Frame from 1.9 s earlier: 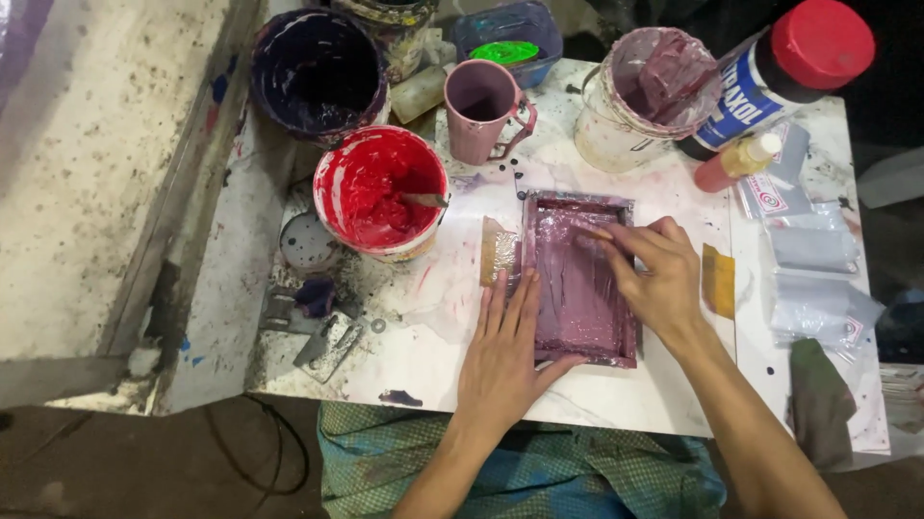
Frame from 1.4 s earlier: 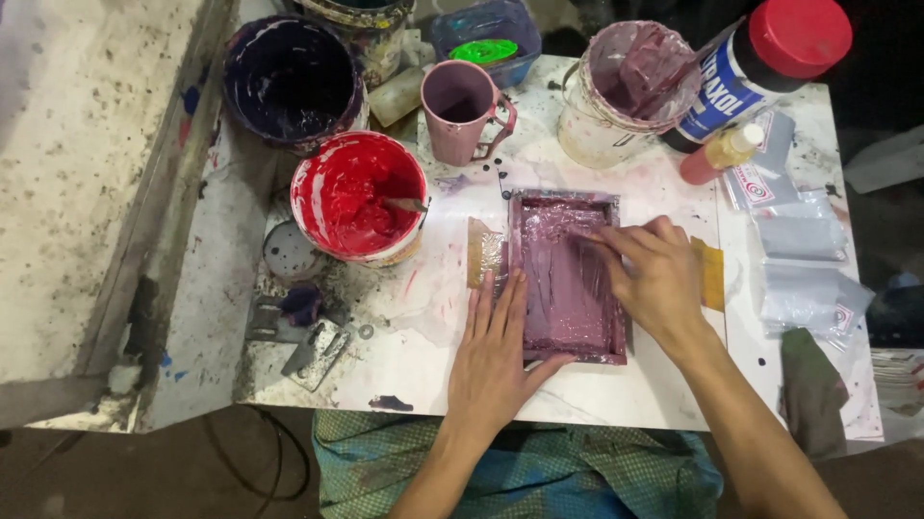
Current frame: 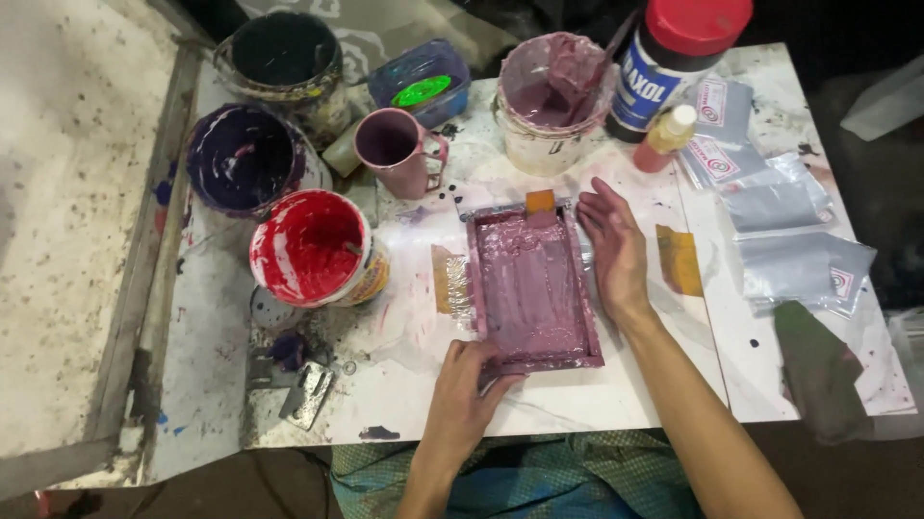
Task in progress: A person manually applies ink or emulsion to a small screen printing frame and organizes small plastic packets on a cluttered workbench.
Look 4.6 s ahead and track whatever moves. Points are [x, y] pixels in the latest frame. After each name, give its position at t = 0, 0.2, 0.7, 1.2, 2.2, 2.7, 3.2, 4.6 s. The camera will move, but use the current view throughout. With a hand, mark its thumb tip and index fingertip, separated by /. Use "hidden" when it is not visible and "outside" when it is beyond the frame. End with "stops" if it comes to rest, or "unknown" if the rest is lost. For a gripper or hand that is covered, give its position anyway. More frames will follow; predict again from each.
small pink ink-covered screen printing frame: [533, 287] [531, 282] [519, 268] [623, 282] [618, 281] [580, 286] stops
small orange squeegee: [540, 208] [530, 193] [522, 181] [623, 200] [616, 201] [588, 207] stops
clear plastic strip with printed purple stripes: [459, 284] [459, 284] [459, 284] [459, 284] [501, 293] [489, 294] stops
left hand: [521, 380]/[501, 356] [512, 378]/[486, 353] [493, 360]/[451, 335] [619, 382]/[597, 341] [436, 315]/[432, 281] [432, 318]/[433, 282] [431, 319]/[432, 282] [458, 329]/[440, 294]
right hand: [614, 211]/[594, 183] [616, 212]/[594, 183] [686, 250]/[654, 203] [697, 313]/[697, 286] [687, 309]/[688, 289] [644, 320]/[644, 298] [641, 326]/[650, 295] [615, 227]/[609, 192]

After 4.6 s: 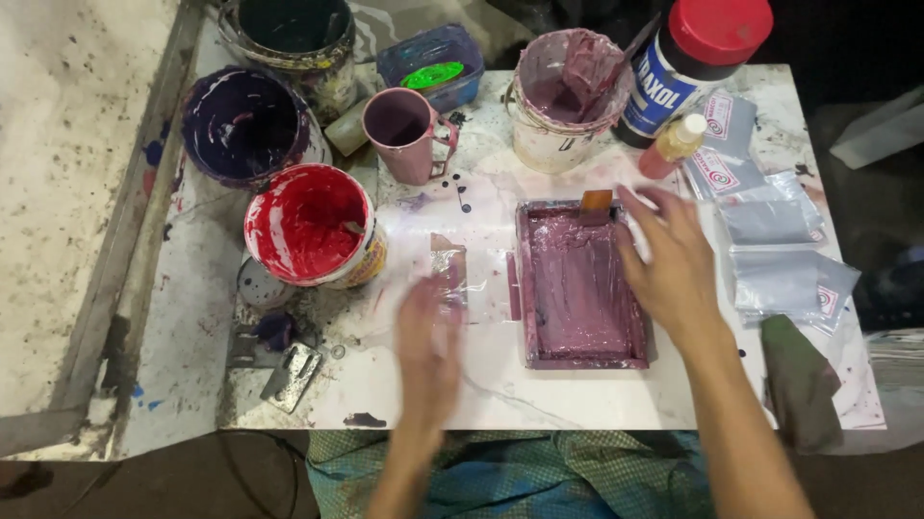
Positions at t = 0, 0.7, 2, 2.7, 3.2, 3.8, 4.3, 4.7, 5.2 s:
small orange squeegee: [596, 206] [569, 238] [587, 257] [566, 289] [572, 269] [577, 297] [569, 281] [589, 259] [603, 285]
left hand: [458, 317]/[442, 280] [601, 368]/[533, 292] stops
right hand: [622, 226]/[619, 190] [579, 249]/[570, 235] [596, 262]/[588, 245] [584, 295]/[565, 278] [588, 277]/[568, 258] [589, 305]/[572, 285] [576, 285]/[562, 272] [599, 259]/[589, 247] [608, 294]/[599, 282]

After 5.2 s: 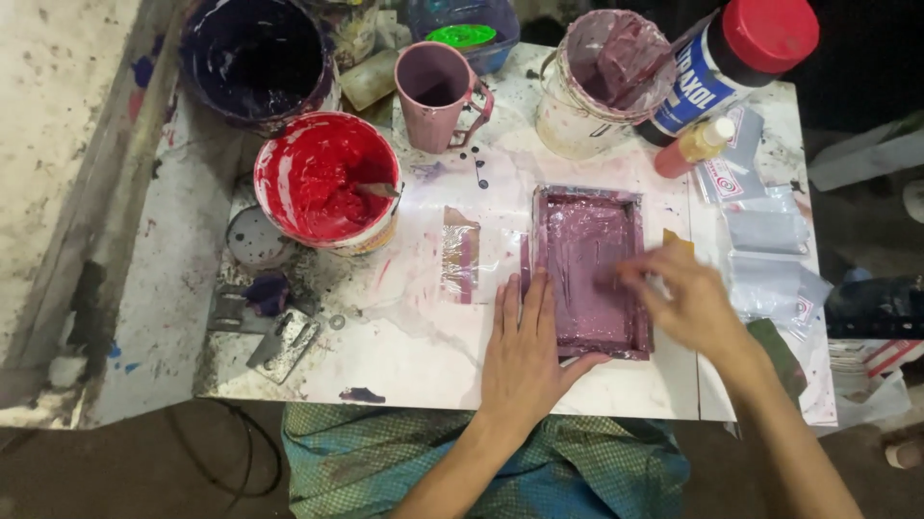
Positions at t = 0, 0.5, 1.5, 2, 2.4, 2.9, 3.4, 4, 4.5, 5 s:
small pink ink-covered screen printing frame: [591, 271] [591, 271] [591, 271] [591, 271] [591, 271] [591, 271] [591, 271] [593, 274] [602, 268] [564, 239]
small orange squeegee: [621, 277] [601, 273] [618, 281] [614, 233] [603, 229] [613, 228] [617, 202] [625, 195] [634, 186] [594, 151]
left hand: [610, 361]/[552, 281] [611, 360]/[549, 279] [612, 360]/[550, 279] [612, 359]/[549, 279] [611, 360]/[549, 279] [613, 362]/[551, 276] [615, 361]/[553, 279] [593, 365]/[572, 316] [586, 358]/[563, 306] [536, 329]/[498, 283]
right hand: [622, 286]/[616, 273] [600, 278]/[590, 270] [628, 288]/[616, 275] [611, 236]/[607, 224] [596, 236]/[593, 222] [621, 235]/[619, 220] [619, 206]/[611, 187] [717, 213]/[689, 173] [741, 215]/[691, 176] [803, 255]/[765, 198]

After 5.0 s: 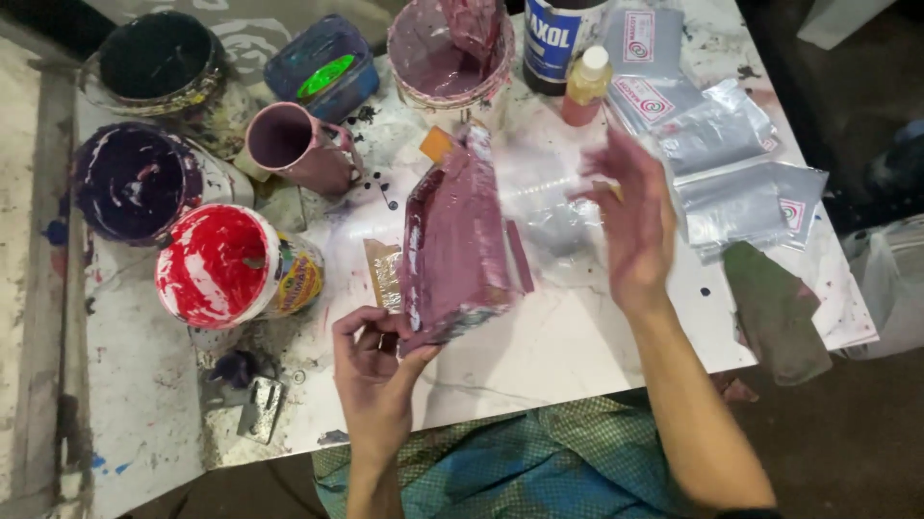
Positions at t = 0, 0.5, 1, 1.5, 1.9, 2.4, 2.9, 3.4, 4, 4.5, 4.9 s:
small pink ink-covered screen printing frame: [461, 241] [577, 255] [595, 222] [616, 213] [624, 212] [593, 225] [534, 253] [527, 258] stops
small orange squeegee: [440, 150] [558, 170] [568, 139] [596, 133] [603, 129] [580, 139] [529, 166] [525, 172] [524, 174] [534, 176] [521, 214]
clear plastic strip with printed purple stripes: [531, 251] [531, 251] [467, 274] [450, 278] [449, 280] [446, 285] [428, 284] stops
left hand: [433, 347]/[383, 314] [544, 359]/[514, 305] [373, 313]/[360, 275] [341, 317]/[340, 281] [333, 318]/[328, 286] [309, 332]/[306, 310] [503, 369]/[470, 324] [503, 362]/[478, 331] [520, 366]/[459, 324] [556, 344]/[471, 288] [548, 341]/[466, 289]
right hand: [650, 192]/[613, 137] [665, 290]/[660, 265] [686, 249]/[670, 233] [703, 254]/[688, 243] [717, 255]/[700, 246] [677, 266]/[662, 252] [607, 298]/[599, 278] [597, 310]/[604, 283] [604, 296]/[625, 256] [527, 192]/[522, 181] [526, 222]/[512, 207]

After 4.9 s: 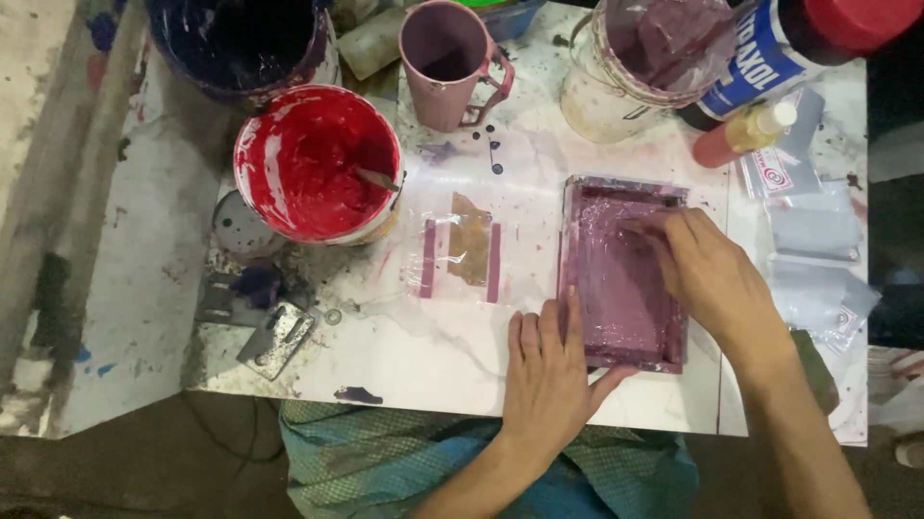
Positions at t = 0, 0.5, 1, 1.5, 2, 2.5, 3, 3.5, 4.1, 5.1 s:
small orange squeegee: [637, 232] [642, 265] [640, 284] [633, 314] [631, 335] [642, 332] [626, 296] [658, 281] [654, 249] [665, 239]
right hand: [652, 244]/[643, 224] [660, 277]/[644, 252] [656, 296]/[646, 273] [646, 327]/[633, 305] [641, 344]/[617, 328] [648, 340]/[631, 330] [635, 311]/[625, 286] [657, 291]/[653, 265] [669, 249]/[676, 237] [673, 247]/[679, 227]

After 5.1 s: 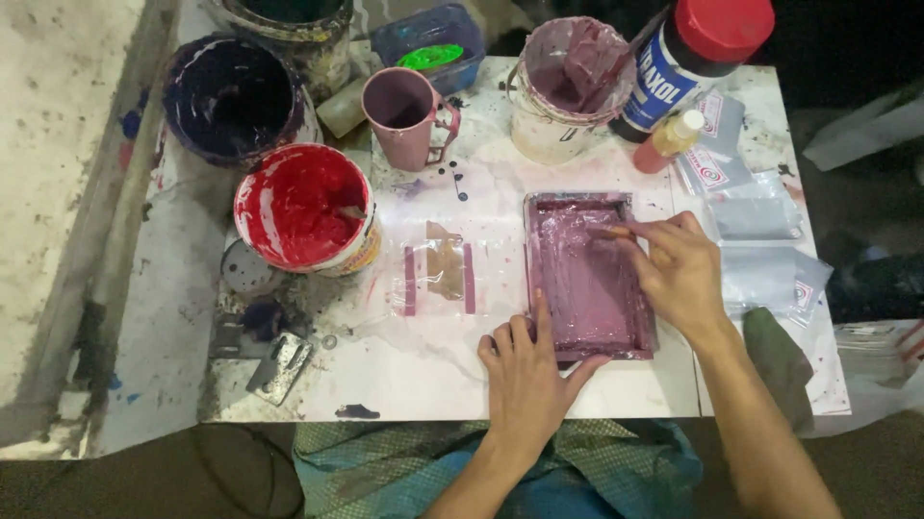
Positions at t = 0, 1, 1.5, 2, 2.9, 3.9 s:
small pink ink-covered screen printing frame: [589, 275] [589, 275] [592, 280] [681, 255] [578, 90] [587, 83]
small orange squeegee: [609, 236] [603, 208] [611, 204] [698, 154] outside outside
clear plastic strip with printed purple stripes: [484, 278] [482, 285] [483, 281] [499, 283] [501, 290] [489, 289]
left hand: [608, 359]/[539, 294] [417, 316]/[414, 289] [397, 298]/[395, 259] [390, 300]/[391, 263] [385, 309]/[397, 272] [384, 288]/[388, 259]
right hand: [619, 242]/[622, 225] [615, 335]/[655, 295] [534, 355]/[641, 300] [627, 359]/[766, 285] [536, 205]/[656, 104] [644, 290]/[704, 259]

